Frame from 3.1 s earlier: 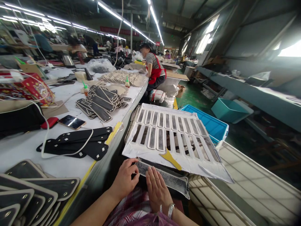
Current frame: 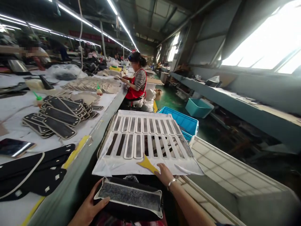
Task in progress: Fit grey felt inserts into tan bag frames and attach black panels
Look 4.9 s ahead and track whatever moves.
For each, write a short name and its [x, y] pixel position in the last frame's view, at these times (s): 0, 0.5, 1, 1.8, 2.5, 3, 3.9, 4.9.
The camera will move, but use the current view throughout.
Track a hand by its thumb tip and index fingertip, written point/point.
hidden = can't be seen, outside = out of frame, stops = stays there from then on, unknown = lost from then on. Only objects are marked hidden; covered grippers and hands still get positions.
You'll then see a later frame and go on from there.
black bag with grey felt insert: [130, 196] [128, 192] [123, 192] [122, 189] [126, 193] [126, 192] [122, 198] [135, 191]
yellow plastic scraper: [149, 166] [145, 164] [140, 149] [103, 166] [106, 168] [110, 169] [130, 199] [168, 188]
left hand: [107, 192]/[104, 178] [103, 196]/[104, 174] [86, 176]/[105, 171] [84, 176]/[102, 175] [90, 183]/[100, 182] [95, 182]/[101, 176] [102, 178]/[110, 176] [156, 168]/[163, 187]
right hand: [157, 172]/[157, 167] [149, 168]/[148, 163] [142, 154]/[142, 150] [90, 167]/[102, 167] [91, 172]/[102, 172] [95, 170]/[106, 172] [131, 178]/[138, 188] [159, 178]/[162, 187]

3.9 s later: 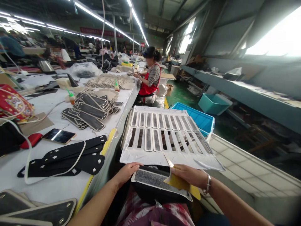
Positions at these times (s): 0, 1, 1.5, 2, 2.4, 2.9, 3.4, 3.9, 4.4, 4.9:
black bag with grey felt insert: [159, 184] [168, 180] [163, 181] [167, 182] [166, 184] [170, 187] [160, 184] [160, 182] [160, 178] [160, 178]
yellow plastic scraper: [181, 183] [194, 184] [193, 187] [196, 194] [201, 199] [223, 219] [209, 223] [205, 211] [202, 200] [198, 201]
left hand: [140, 166]/[144, 165] [184, 162]/[192, 178] [185, 174]/[180, 183] [190, 177]/[190, 185] [191, 182]/[188, 180] [194, 183]/[189, 190] [191, 222]/[190, 180] [183, 196]/[190, 176] [181, 190]/[190, 174] [188, 201]/[191, 169]
right hand: [169, 168]/[173, 177] [187, 170]/[189, 178] [184, 173]/[186, 181] [187, 177]/[189, 187] [189, 180]/[192, 193] [213, 203]/[211, 216] [200, 208]/[197, 209] [197, 202]/[196, 207] [194, 194]/[197, 204] [191, 188]/[189, 197]

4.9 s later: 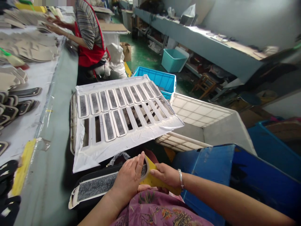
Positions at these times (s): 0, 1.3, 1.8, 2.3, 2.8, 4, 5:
black bag with grey felt insert: [106, 186] [108, 194] [111, 189] [112, 199] [107, 198] [115, 187] [107, 189]
yellow plastic scraper: [158, 178] [154, 174] [103, 214] [75, 206] [95, 198] [99, 187] [87, 194]
left hand: [148, 184]/[144, 153] [134, 204]/[128, 171] [68, 201]/[68, 201] [68, 199]/[64, 211] [61, 195]/[54, 219] [72, 191]/[66, 203] [70, 191]/[65, 196]
right hand: [149, 170]/[151, 177] [150, 168]/[144, 168] [93, 211]/outside [73, 211]/outside [83, 205]/[91, 206] [93, 193]/[98, 192] [83, 202]/[88, 199]

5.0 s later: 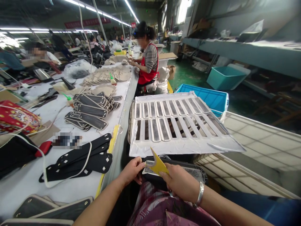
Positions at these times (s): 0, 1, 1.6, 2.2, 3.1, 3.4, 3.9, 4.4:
black bag with grey felt insert: [172, 175] [172, 182] [171, 176] [176, 174] [176, 173] [175, 172] [178, 171] [179, 169]
yellow plastic scraper: [162, 169] [143, 201] [135, 196] [141, 195] [145, 191] [146, 187] [150, 183] [151, 179]
left hand: [148, 163]/[142, 166] [147, 168]/[140, 167] [149, 163]/[149, 158] [150, 161]/[150, 156] [148, 161]/[149, 156] [147, 160]/[149, 155] [148, 157]/[150, 155] [148, 156]/[150, 154]
right hand: [161, 172]/[161, 174] [142, 190]/[137, 206] [136, 184]/[131, 192] [141, 186]/[134, 191] [142, 186]/[137, 194] [143, 184]/[136, 192] [145, 182]/[139, 193] [147, 184]/[141, 191]

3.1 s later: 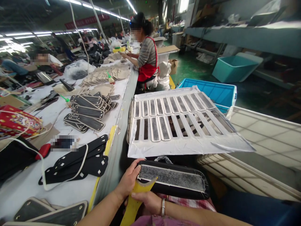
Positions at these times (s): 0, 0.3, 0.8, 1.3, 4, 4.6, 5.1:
black bag with grey felt insert: [172, 180] [171, 178] [174, 177] [175, 174] [170, 190] [161, 183] [155, 179]
yellow plastic scraper: [136, 200] [138, 195] [143, 190] [144, 185] [157, 207] [152, 153] hidden
left hand: [141, 165]/[144, 159] [140, 164]/[144, 159] [142, 161]/[145, 158] [143, 160]/[145, 157] [132, 186]/[136, 166] [137, 186]/[142, 164] [134, 169]/[139, 159]
right hand: [133, 194]/[128, 203] [134, 191]/[127, 200] [137, 189]/[131, 201] [139, 192]/[133, 198] [149, 201]/[149, 204] [139, 152]/[140, 157] unknown

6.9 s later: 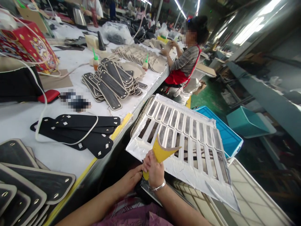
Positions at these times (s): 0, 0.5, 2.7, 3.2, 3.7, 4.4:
black bag with grey felt insert: [167, 200] [166, 207] [165, 211] [166, 215] [171, 217] [174, 210]
yellow plastic scraper: [159, 155] [156, 156] [153, 175] [160, 179] [150, 172] [198, 180]
left hand: [145, 171]/[152, 169] [136, 179]/[143, 167] [133, 194]/[139, 171] [133, 195]/[138, 171] [135, 196]/[139, 171] [154, 175]/[158, 172]
right hand: [151, 149]/[150, 159] [147, 153]/[146, 161] [141, 168]/[139, 179] [138, 173]/[139, 186] [138, 173]/[142, 182] [196, 183]/[200, 178]

